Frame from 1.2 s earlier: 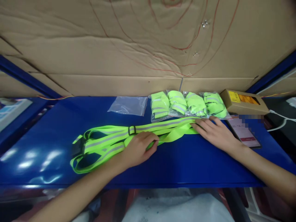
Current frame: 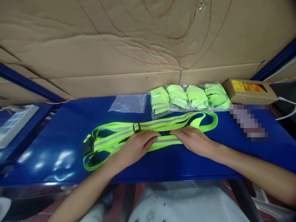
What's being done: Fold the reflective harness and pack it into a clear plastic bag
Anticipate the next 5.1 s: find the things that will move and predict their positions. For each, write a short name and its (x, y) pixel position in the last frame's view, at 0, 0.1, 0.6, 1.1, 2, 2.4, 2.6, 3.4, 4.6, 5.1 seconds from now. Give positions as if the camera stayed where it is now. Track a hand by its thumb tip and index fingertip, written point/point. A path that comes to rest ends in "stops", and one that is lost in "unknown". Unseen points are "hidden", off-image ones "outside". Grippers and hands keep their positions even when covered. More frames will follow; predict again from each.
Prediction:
neon green reflective harness: (149, 134) (149, 135) (149, 135) (152, 134) (154, 136) (156, 139) (158, 140) (159, 139) (159, 138) (159, 136)
left hand: (156, 140)/(160, 137) (156, 140)/(161, 137) (160, 144)/(159, 143) (161, 139)/(161, 137) (159, 136)/(161, 136) (152, 133)/(159, 131) (154, 135)/(160, 134) (170, 165)/(172, 138) (148, 152)/(154, 143) (147, 170)/(149, 166)
right hand: (182, 135)/(172, 134) (182, 136)/(171, 134) (190, 124)/(186, 125) (188, 123)/(184, 121) (189, 125)/(185, 124) (193, 125)/(185, 124) (185, 133)/(177, 127) (182, 169)/(170, 140) (186, 143)/(180, 139) (156, 147)/(151, 143)

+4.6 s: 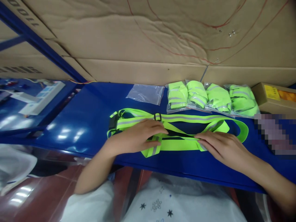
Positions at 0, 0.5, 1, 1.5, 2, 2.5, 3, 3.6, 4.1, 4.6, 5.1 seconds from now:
neon green reflective harness: (173, 133) (174, 130) (175, 127) (175, 126) (167, 128) (171, 128) (174, 128) (175, 129) (178, 128) (178, 129) (172, 127)
left hand: (161, 143)/(169, 136) (160, 160)/(161, 157) (169, 158)/(170, 146) (160, 152)/(160, 138) (152, 143)/(155, 133) (153, 142)/(157, 133) (167, 150)/(173, 135) (168, 149)/(174, 133) (174, 155)/(180, 140) (169, 155)/(184, 147) (167, 150)/(175, 140)
right hand: (201, 143)/(196, 138) (169, 140)/(164, 135) (161, 123)/(161, 126) (164, 133)/(161, 130) (210, 139)/(207, 128) (220, 143)/(219, 144) (211, 138)/(209, 141) (215, 144)/(215, 144) (208, 141)/(202, 133) (208, 144)/(198, 135) (230, 146)/(224, 134)

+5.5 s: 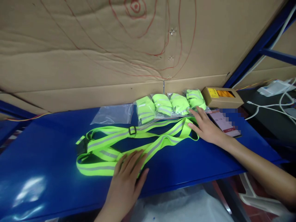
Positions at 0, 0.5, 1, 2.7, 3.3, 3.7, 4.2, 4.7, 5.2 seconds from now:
neon green reflective harness: (141, 142) (141, 141) (141, 143) (139, 156) (143, 141) (150, 144) (147, 145) (146, 147) (151, 146)
left hand: (144, 169)/(149, 155) (145, 169)/(150, 155) (146, 168)/(150, 154) (76, 180)/(84, 162) (94, 188)/(100, 171) (100, 194)/(102, 172) (111, 184)/(113, 166) (111, 188)/(114, 176) (113, 187)/(109, 168)
right hand: (188, 124)/(189, 110) (196, 123)/(196, 111) (191, 129)/(188, 119) (195, 129)/(196, 129) (186, 93)/(188, 93) (190, 117)/(182, 108) (162, 161)/(152, 149) (157, 155)/(150, 137) (159, 154)/(152, 136)

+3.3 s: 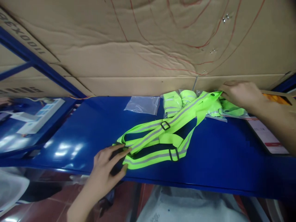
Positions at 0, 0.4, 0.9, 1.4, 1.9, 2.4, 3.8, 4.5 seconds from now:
neon green reflective harness: (167, 134) (173, 138) (172, 139) (170, 141) (174, 141) (177, 142) (205, 145) (215, 149)
left hand: (125, 163)/(130, 151) (129, 169)/(132, 152) (137, 164)/(140, 150) (137, 167)/(140, 158) (138, 167)/(136, 150) (140, 172)/(139, 158) (165, 191)/(172, 188) (171, 186)/(179, 188)
right hand: (220, 92)/(222, 93) (225, 119)/(216, 108) (187, 157)/(178, 143) (181, 151)/(175, 131) (182, 150)/(177, 131) (187, 140)/(182, 131) (193, 203)/(184, 194) (206, 184)/(193, 171)

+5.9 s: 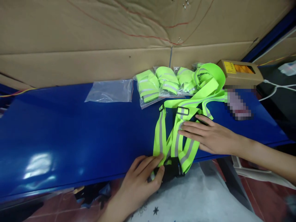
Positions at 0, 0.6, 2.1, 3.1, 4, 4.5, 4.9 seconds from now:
neon green reflective harness: (186, 120) (189, 122) (188, 122) (190, 123) (193, 127) (192, 124) (190, 124)
left hand: (153, 170)/(163, 169) (168, 169)/(175, 169) (189, 179)/(189, 168) (189, 159)/(189, 150) (187, 162)/(185, 158) (182, 158)/(177, 140) (177, 156)/(176, 155)
right hand: (195, 144)/(180, 134) (206, 147)/(198, 137) (204, 170)/(196, 152) (201, 166)/(201, 152) (205, 162)/(200, 156) (198, 146)/(193, 138) (197, 144)/(191, 134)

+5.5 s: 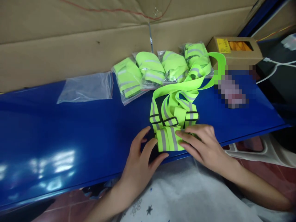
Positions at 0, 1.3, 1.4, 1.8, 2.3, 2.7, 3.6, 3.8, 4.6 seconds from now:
neon green reflective harness: (176, 118) (171, 127) (172, 127) (171, 121) (169, 119) (169, 124) (170, 134) (168, 132) (161, 134)
left hand: (164, 152)/(157, 141) (158, 161)/(162, 158) (159, 160)/(163, 156) (158, 143)/(159, 135) (159, 135)/(160, 127) (169, 157)/(163, 139) (160, 152)/(155, 140) unknown
right hand: (182, 145)/(177, 134) (186, 159)/(180, 155) (187, 158)/(181, 153) (182, 138)/(174, 132) (175, 128)/(169, 119) (175, 140)/(173, 131) (176, 145)/(176, 141) (174, 140)/(176, 140) (178, 129)/(166, 120)

